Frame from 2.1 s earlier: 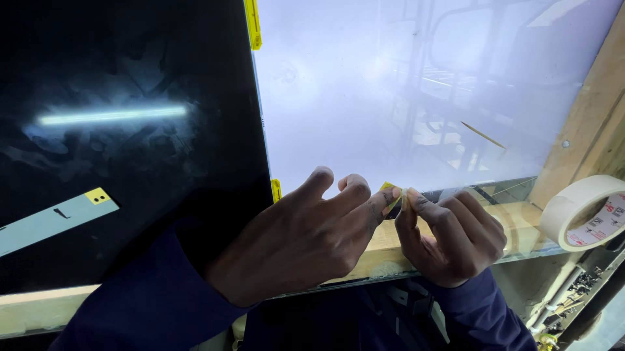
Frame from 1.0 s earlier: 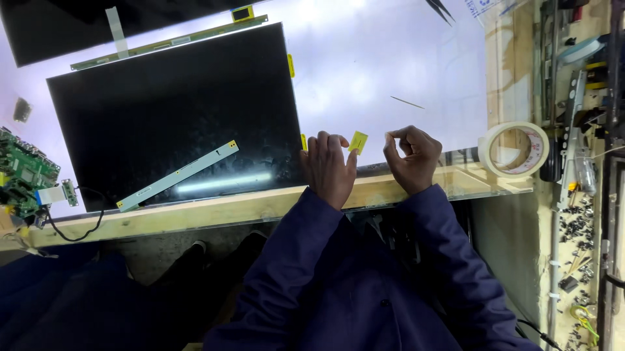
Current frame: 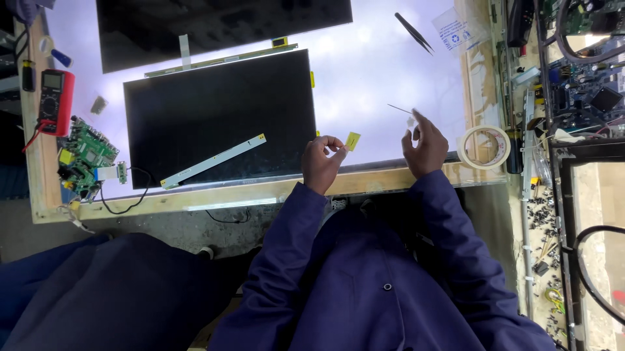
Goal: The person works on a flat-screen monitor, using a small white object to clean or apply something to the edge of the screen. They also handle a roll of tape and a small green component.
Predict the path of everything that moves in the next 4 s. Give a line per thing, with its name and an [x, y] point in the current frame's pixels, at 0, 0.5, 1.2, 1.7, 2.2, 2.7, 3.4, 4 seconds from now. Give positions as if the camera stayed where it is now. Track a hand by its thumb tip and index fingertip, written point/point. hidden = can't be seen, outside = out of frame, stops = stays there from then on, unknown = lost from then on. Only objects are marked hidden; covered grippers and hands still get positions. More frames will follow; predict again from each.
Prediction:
small yellow-green flex chip film: [352, 141] [330, 186] [345, 247] [381, 271] [364, 287] [358, 285] [361, 272] [355, 267]
small scrap of translucent tape: [411, 121] [399, 138] hidden hidden hidden hidden hidden hidden
left hand: [346, 149]/[342, 150] [325, 190]/[320, 194] [340, 251]/[334, 253] [373, 275]/[367, 272] [356, 290]/[354, 290] [351, 290]/[348, 290] [354, 277]/[351, 276] [348, 272]/[346, 273]
right hand: [412, 133]/[417, 116] [364, 240]/[377, 235] outside [308, 349]/[309, 347] outside/[364, 345] [358, 306]/[359, 300] [398, 297]/[398, 301] [376, 299]/[368, 305]

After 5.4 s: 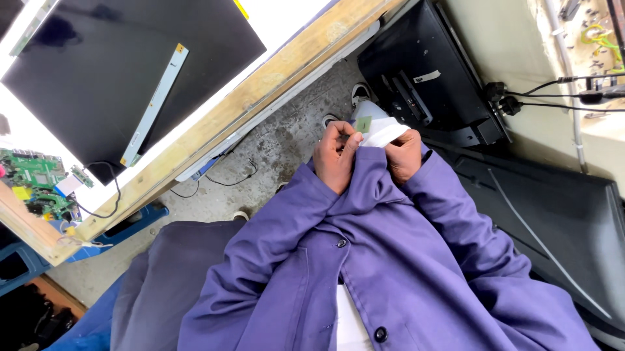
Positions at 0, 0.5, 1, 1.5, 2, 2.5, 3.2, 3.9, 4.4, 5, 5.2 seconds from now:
small yellow-green flex chip film: [362, 125] [369, 129] [359, 125] [350, 125] [364, 134] [353, 125] [355, 134] [436, 193] [330, 123] [342, 139] [345, 141]
left hand: [354, 133]/[350, 133] [361, 136]/[357, 136] [353, 134]/[349, 136] [342, 134]/[338, 135] [356, 140]/[351, 141] [348, 135]/[344, 137] [346, 144]/[343, 145] [421, 193]/[418, 193] [326, 132]/[328, 136] [335, 146]/[335, 149] [338, 148]/[335, 149]
right hand: [364, 140]/[369, 133] [369, 140]/[374, 135] [374, 137]/[378, 134] [375, 132]/[377, 122] [366, 144]/[368, 135] [377, 136]/[378, 131] [389, 113]/[390, 106] [380, 107]/[378, 96] [369, 139]/[371, 128] [366, 146]/[366, 132] [362, 149]/[363, 133]

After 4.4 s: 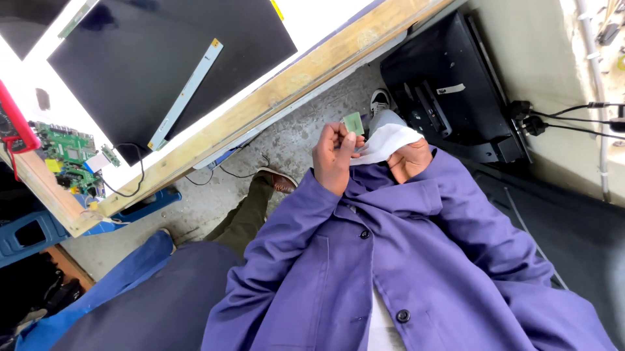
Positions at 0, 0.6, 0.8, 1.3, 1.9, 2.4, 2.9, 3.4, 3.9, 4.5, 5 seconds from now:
small yellow-green flex chip film: [353, 124] [363, 141] [366, 143] [361, 144] [365, 145] [362, 145] [349, 141] [351, 147] [357, 151] [358, 151] [353, 147]
left hand: [349, 133]/[350, 136] [356, 147]/[355, 150] [358, 149]/[356, 150] [353, 149]/[354, 153] [361, 153]/[356, 154] [357, 151]/[354, 152] [346, 147]/[345, 143] [347, 152]/[345, 153] [353, 156]/[350, 162] [356, 157]/[351, 164] [351, 151]/[345, 159]
right hand: [388, 144]/[393, 133] [385, 150]/[386, 136] [380, 153]/[383, 137] [371, 153]/[376, 137] [364, 151]/[366, 146] [372, 153]/[369, 151] [377, 169]/[385, 172] [377, 158]/[381, 168] [375, 157]/[382, 170] [376, 163]/[380, 169] [375, 160]/[385, 171]

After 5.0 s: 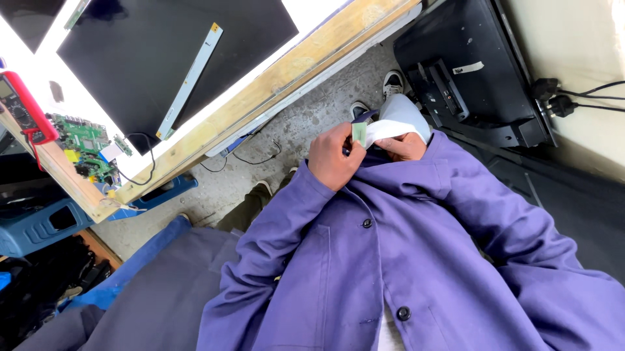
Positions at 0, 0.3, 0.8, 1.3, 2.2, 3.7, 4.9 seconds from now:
left hand: [356, 138]/[350, 147] [357, 139]/[350, 146] [359, 143]/[353, 148] [363, 138]/[356, 142] [362, 140]/[354, 145] [364, 138]/[359, 140] [364, 131]/[359, 136]
right hand: [384, 146]/[394, 158] [383, 146]/[394, 159] [377, 145]/[380, 153] stops

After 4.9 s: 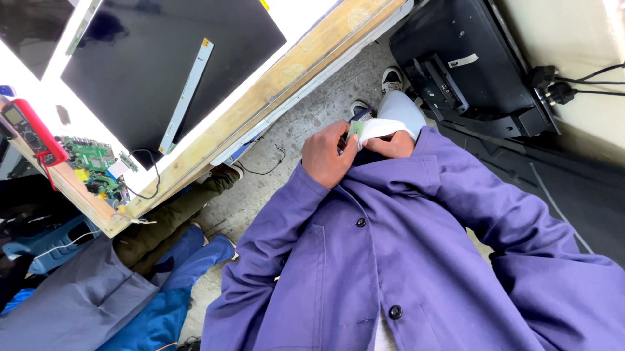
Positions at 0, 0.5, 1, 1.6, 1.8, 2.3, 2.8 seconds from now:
left hand: [353, 133]/[349, 138] [353, 132]/[349, 138] [353, 132]/[350, 139] [347, 131]/[346, 138] [345, 133]/[342, 141] [348, 140]/[342, 143] [347, 147]/[342, 146]
right hand: [376, 154]/[375, 150] [369, 152]/[365, 145] [362, 147]/[362, 143] [369, 145]/[371, 148] [368, 141]/[366, 145] [367, 141]/[362, 138] [360, 137]/[385, 142]

